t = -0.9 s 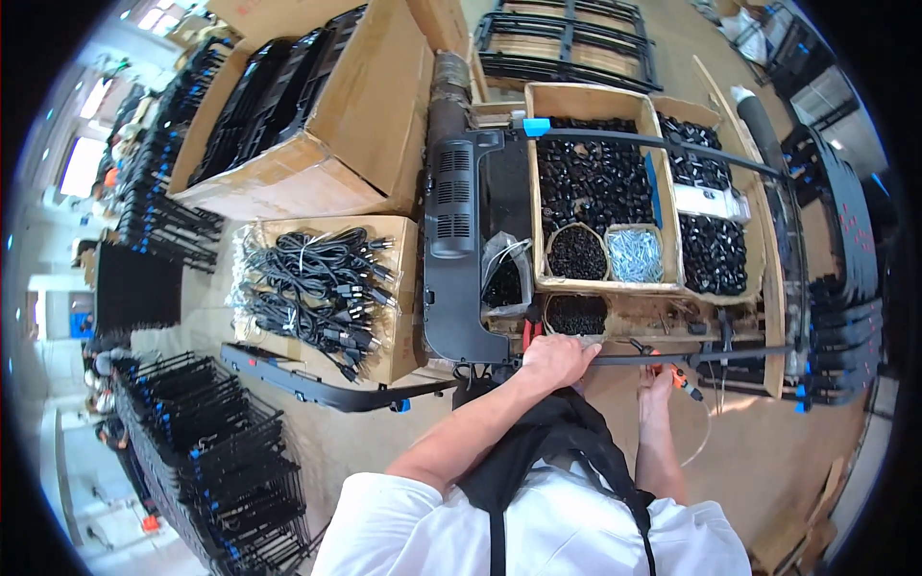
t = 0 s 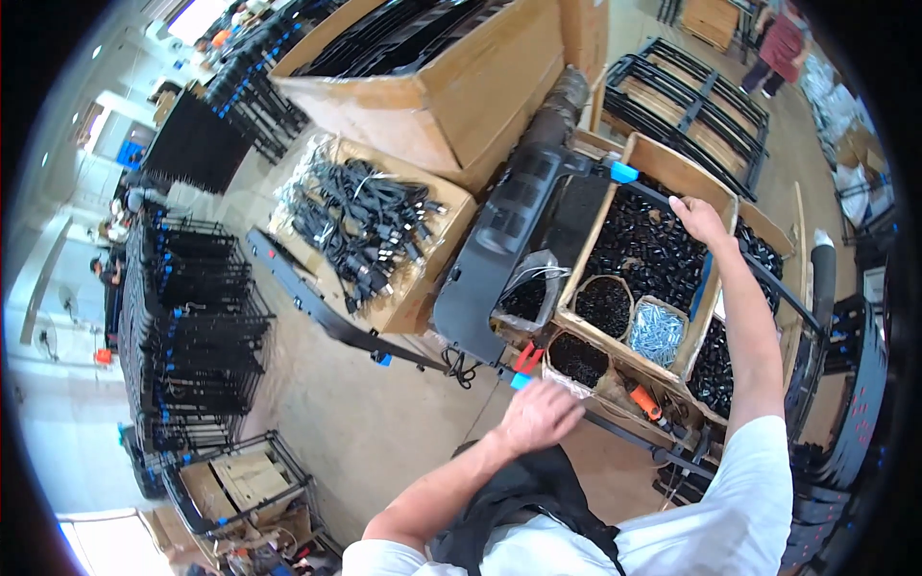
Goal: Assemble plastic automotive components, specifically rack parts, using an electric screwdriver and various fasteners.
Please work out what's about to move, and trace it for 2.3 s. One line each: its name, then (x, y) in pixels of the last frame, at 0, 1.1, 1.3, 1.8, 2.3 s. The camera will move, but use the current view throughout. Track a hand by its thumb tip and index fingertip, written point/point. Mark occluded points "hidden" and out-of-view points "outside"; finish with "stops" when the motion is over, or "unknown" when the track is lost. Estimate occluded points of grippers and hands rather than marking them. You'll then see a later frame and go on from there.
black tubular frame with vented plastic console: (500, 252) (315, 258) (246, 286) (250, 278) (356, 322)
left hand: (575, 411)/(564, 408) (419, 420)/(419, 396) (364, 396)/(367, 379) (259, 347)/(262, 330) (296, 302)/(293, 283)
right hand: (672, 199)/(682, 204) (621, 376)/(696, 304) (296, 500)/(346, 474) (366, 470)/(370, 461) (406, 411)/(414, 400)

